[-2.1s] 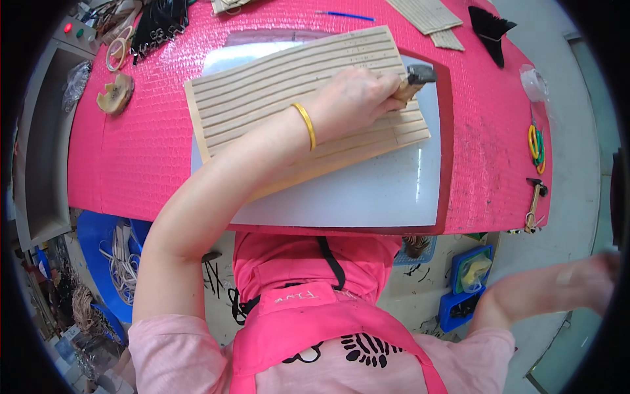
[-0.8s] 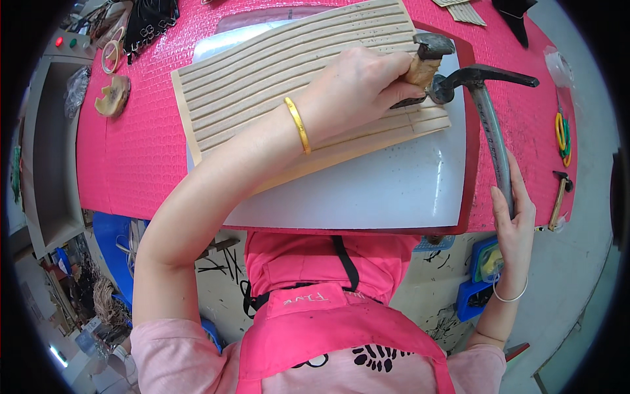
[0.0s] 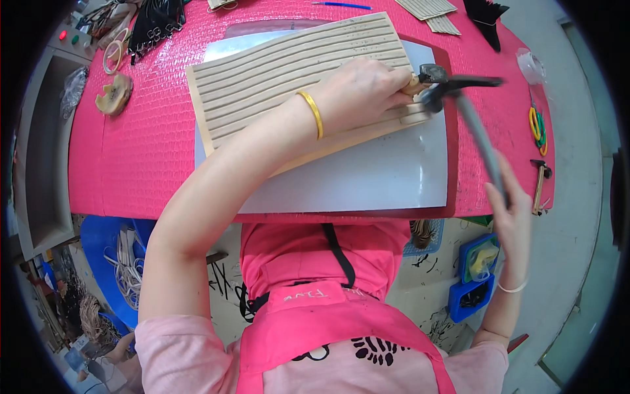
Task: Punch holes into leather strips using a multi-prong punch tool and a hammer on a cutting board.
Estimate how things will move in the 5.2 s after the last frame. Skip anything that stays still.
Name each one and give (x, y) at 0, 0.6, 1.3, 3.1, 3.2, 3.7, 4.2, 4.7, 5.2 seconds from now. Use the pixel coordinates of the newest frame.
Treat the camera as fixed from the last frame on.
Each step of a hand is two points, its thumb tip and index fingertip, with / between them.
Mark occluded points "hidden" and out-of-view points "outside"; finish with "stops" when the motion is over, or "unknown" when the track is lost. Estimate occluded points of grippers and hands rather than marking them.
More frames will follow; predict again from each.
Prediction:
large hammer with metal handle: (475, 128) (464, 121) hidden hidden hidden (464, 138) (501, 148) (458, 44) (458, 44)
multi-prong punch tool: (415, 85) (410, 83) (419, 88) (421, 97) (421, 98) (419, 103) (130, 167) (144, 168) (144, 168)
sheet of evenly spaced beige leather strips: (306, 91) (306, 91) (306, 91) (306, 91) (306, 91) (306, 91) (306, 91) (304, 114) outside
left hand: (406, 102)/(399, 90) (408, 104)/(392, 93) (409, 107)/(395, 96) (412, 117)/(400, 104) (413, 118)/(402, 105) (411, 110)/(405, 101) (128, 164)/(136, 166) (135, 185)/(139, 192) (139, 189)/(141, 193)
right hand: (495, 187)/(500, 151) (479, 185)/(485, 153) unknown

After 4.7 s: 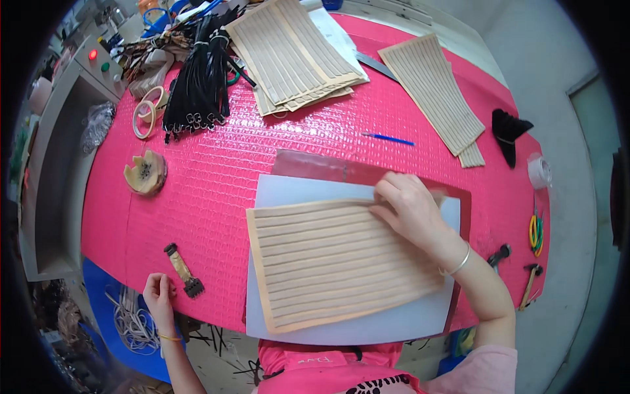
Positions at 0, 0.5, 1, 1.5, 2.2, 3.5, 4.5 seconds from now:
large hammer with metal handle: (495, 262) (495, 262) (495, 262) (495, 262) (495, 262) (535, 280) (506, 220)
multi-prong punch tool: (182, 269) (182, 269) (182, 269) (183, 267) (201, 314) (434, 193) (438, 201)
sheet of evenly spaced beige leather strips: (345, 261) (438, 85) (436, 91) stops
sheet of beige leather strips with a gap: (290, 49) (290, 49) (294, 50) (364, 170) (365, 270) (369, 282) (369, 282)
left hand: (165, 273)/(169, 279) (169, 276)/(171, 280) (170, 274)/(173, 279) (195, 262)/(178, 271) (163, 294)/(190, 261) (424, 207)/(420, 189) (423, 212)/(421, 198)
right hand: (377, 210)/(379, 194) (475, 78)/(479, 76) (278, 94)/(280, 73) (444, 253)/(426, 250) (370, 328)/(354, 306) (513, 314)/(509, 307) (555, 301)/(551, 291)

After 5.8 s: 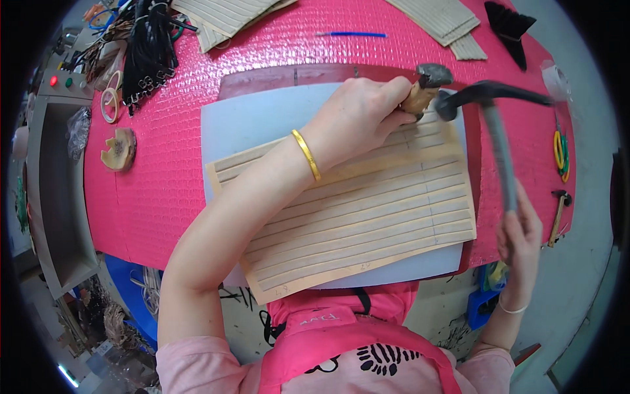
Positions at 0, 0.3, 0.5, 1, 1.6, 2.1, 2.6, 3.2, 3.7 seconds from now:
large hammer with metal handle: (499, 143) (524, 148) (544, 153) (480, 143) (483, 146) (546, 151) (481, 154) (480, 155) hidden
multi-prong punch tool: (419, 97) (423, 96) (424, 104) (418, 102) (422, 108) (427, 113) (416, 86) (425, 117) (431, 125)
left hand: (411, 119)/(397, 100) (410, 120)/(400, 104) (413, 122)/(404, 107) (412, 129)/(400, 112) (411, 130)/(399, 116) (412, 131)/(403, 120) (415, 112)/(412, 96) (415, 141)/(402, 125) (418, 144)/(412, 130)

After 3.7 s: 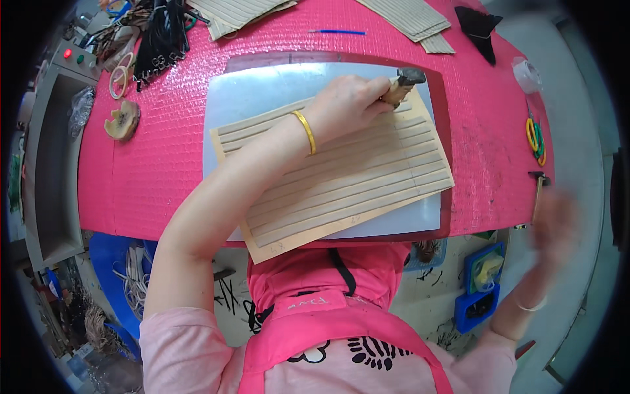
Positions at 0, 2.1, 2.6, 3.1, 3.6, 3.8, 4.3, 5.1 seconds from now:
large hammer with metal handle: hidden (466, 150) (459, 151) (460, 152) (516, 140) (488, 160) (465, 158) hidden
multi-prong punch tool: (399, 91) (411, 112) (408, 105) (411, 113) (416, 118) (417, 123) (408, 112) (420, 128)
left hand: (389, 108)/(382, 95) (403, 126)/(396, 114) (406, 125)/(396, 114) (403, 132)/(394, 119) (405, 132)/(398, 121) (407, 138)/(400, 128) (405, 134)/(395, 122) (408, 147)/(399, 136)
right hand: (565, 203)/(572, 158) (482, 207)/(488, 181) (470, 204)/(474, 182) (477, 207)/(481, 182) (534, 207)/(539, 173) (497, 216)/(501, 194) (474, 213)/(479, 191) unknown

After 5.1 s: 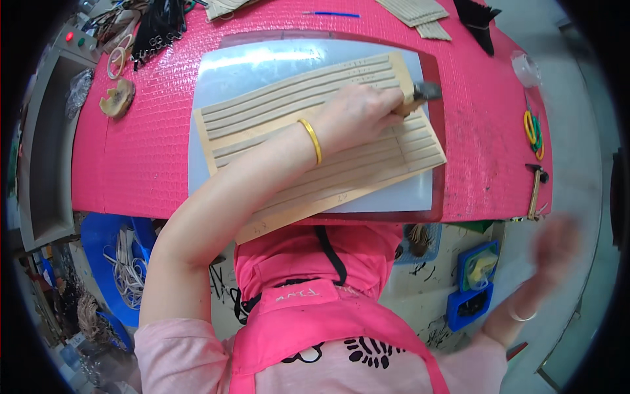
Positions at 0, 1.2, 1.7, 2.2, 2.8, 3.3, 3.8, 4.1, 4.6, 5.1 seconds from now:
large hammer with metal handle: hidden (488, 144) (531, 162) (467, 153) (367, 116) (505, 139) (480, 159) (465, 153) (461, 145) (477, 152)
multi-prong punch tool: (411, 102) (410, 109) (417, 119) (341, 78) (313, 23) (390, 85) (209, 98) (210, 99) (284, 17) (370, 58)
sheet of beige leather strips with a gap: (320, 145) (320, 145) (320, 145) (320, 145) (324, 141) (320, 137) (320, 137) (320, 141) (290, 85) (290, 85)
left hand: (398, 122)/(389, 110) (399, 128)/(390, 115) (402, 131)/(397, 119) (357, 91)/(351, 83) (323, 29)/(326, 31) (391, 103)/(387, 90) (216, 117)/(219, 105) (212, 110)/(215, 105) (290, 38)/(297, 29) (368, 78)/(362, 68)

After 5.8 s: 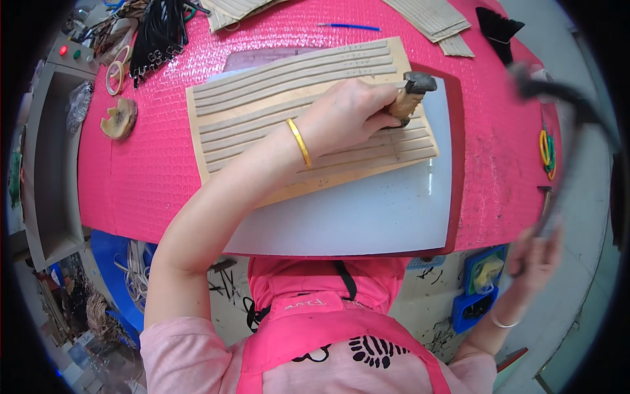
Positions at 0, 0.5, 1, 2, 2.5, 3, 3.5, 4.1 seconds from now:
large hammer with metal handle: (568, 163) (522, 170) (464, 160) (465, 163) (465, 165) (467, 167) (464, 171) (459, 175)
multi-prong punch tool: (407, 101) (416, 107) (398, 91) (408, 116) (397, 94) (401, 115) (410, 122) (383, 84)
left hand: (395, 123)/(386, 110) (400, 128)/(391, 114) (395, 108)/(394, 98) (396, 133)/(387, 121) (395, 127)/(393, 110) (391, 139)/(380, 126) (394, 144)/(386, 132) (388, 122)/(388, 106)
right hand: (540, 243)/(539, 216) (522, 243)/(532, 206) (474, 226)/(485, 192) unknown

